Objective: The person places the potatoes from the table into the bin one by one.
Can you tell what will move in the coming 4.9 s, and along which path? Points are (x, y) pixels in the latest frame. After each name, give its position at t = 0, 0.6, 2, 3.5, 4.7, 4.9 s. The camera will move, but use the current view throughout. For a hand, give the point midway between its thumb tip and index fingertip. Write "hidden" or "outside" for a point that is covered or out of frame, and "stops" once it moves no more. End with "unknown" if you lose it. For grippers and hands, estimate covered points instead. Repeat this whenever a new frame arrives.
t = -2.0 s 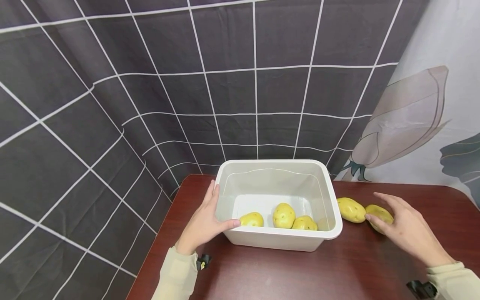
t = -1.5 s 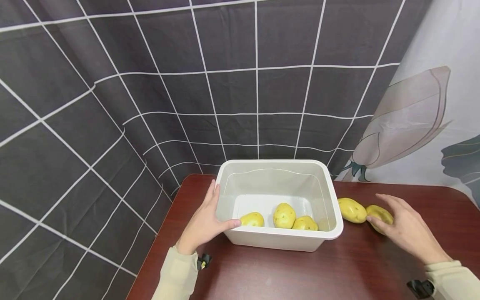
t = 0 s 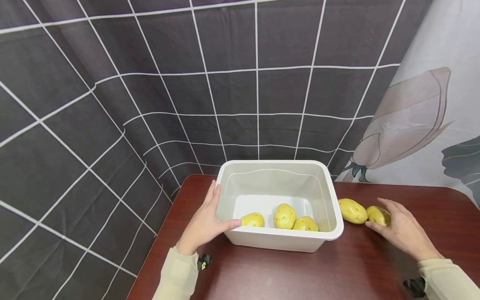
right hand: (377, 211) (375, 211) (381, 216) (385, 214) (387, 210) (387, 209)

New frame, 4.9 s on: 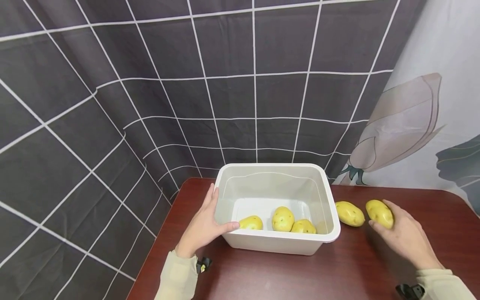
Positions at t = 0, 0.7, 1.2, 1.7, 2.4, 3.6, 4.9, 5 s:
yellow oval potato: (379, 214) (382, 213) (380, 212) (379, 210) (375, 206) (361, 202) (346, 196) (346, 196)
right hand: (383, 210) (386, 209) (383, 208) (382, 206) (378, 202) (363, 198) (346, 193) (345, 192)

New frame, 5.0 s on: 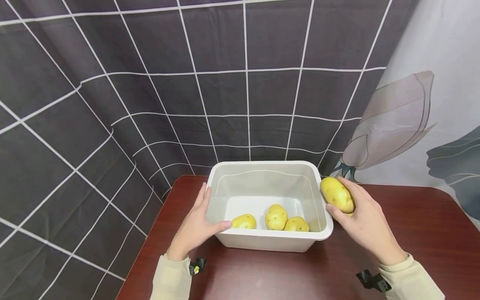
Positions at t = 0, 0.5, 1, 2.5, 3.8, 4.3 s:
yellow oval potato: (337, 195) (333, 193) (326, 192) (302, 201) (270, 214) (270, 214)
right hand: (337, 191) (333, 189) (327, 190) (302, 201) (309, 202) (320, 200)

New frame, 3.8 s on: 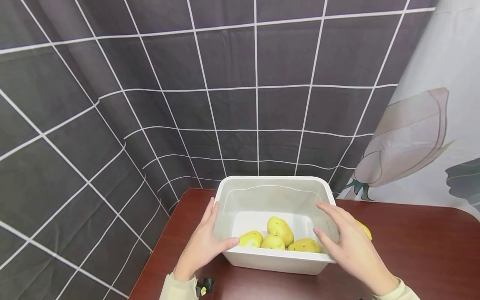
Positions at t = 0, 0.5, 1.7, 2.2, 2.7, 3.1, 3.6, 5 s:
yellow oval potato: (363, 230) (363, 230) (363, 230) (363, 230) (363, 230) (363, 230) (351, 225) (353, 227)
right hand: (320, 219) (332, 217) (362, 221) (365, 223) (362, 223) (356, 223) (355, 225) (357, 228)

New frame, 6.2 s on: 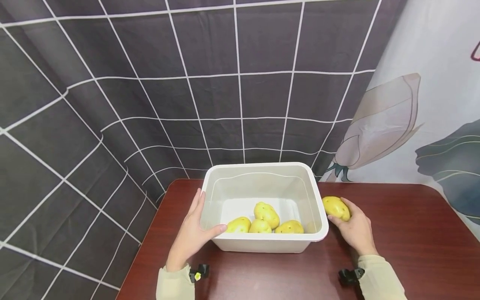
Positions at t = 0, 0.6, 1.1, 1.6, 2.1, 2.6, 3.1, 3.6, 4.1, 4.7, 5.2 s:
yellow oval potato: (335, 208) (336, 206) (337, 204) (339, 203) (341, 202) (340, 199) (337, 194) (333, 192) (324, 192) (313, 193) (305, 193)
right hand: (341, 208) (340, 204) (342, 201) (344, 200) (346, 200) (345, 197) (342, 194) (337, 192) (330, 191) (318, 193) (309, 194)

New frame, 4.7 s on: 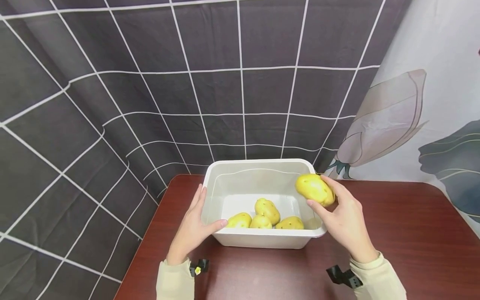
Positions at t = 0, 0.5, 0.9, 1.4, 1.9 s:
yellow oval potato: (315, 190) (307, 190) (297, 191) (290, 193) (280, 204)
right hand: (319, 190) (311, 191) (301, 192) (293, 193) (291, 195)

